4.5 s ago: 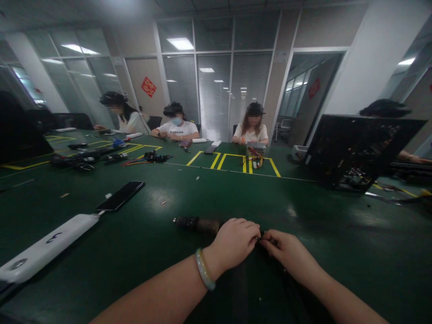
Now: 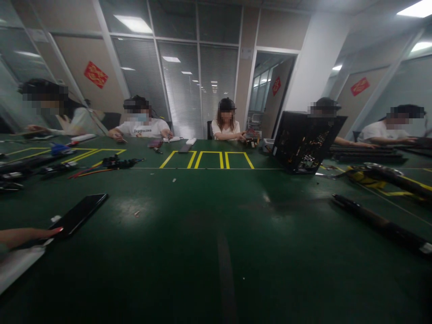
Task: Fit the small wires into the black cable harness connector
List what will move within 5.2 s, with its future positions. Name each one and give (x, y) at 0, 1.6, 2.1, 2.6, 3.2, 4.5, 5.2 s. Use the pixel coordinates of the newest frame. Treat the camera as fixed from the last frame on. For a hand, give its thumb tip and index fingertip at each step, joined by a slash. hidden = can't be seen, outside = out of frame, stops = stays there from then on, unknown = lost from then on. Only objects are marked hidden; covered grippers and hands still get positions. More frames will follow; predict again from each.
black cylindrical tool with cable: (386, 227) (386, 227) (271, 223) (212, 221) (211, 224) (195, 220) (194, 221)

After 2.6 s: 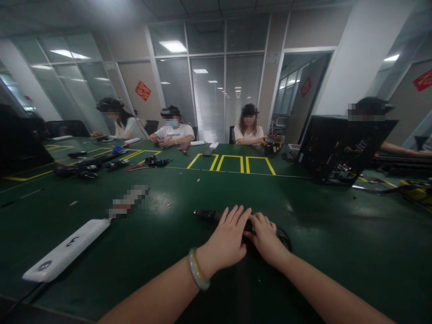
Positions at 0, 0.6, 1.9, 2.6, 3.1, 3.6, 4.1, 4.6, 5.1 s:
black cylindrical tool with cable: (231, 221) (230, 223) (216, 217) stops
left hand: (245, 244)/(251, 212) (258, 237)/(258, 223) (247, 228)/(245, 225) (244, 227)/(246, 226) (245, 230)/(246, 228) stops
right hand: (249, 230)/(246, 218) (278, 248)/(280, 252) (254, 230)/(252, 231) (255, 231)/(254, 233) (254, 233)/(253, 235) (255, 233)/(253, 235) (256, 233)/(254, 235) (254, 231)/(253, 234) (253, 229)/(253, 235)

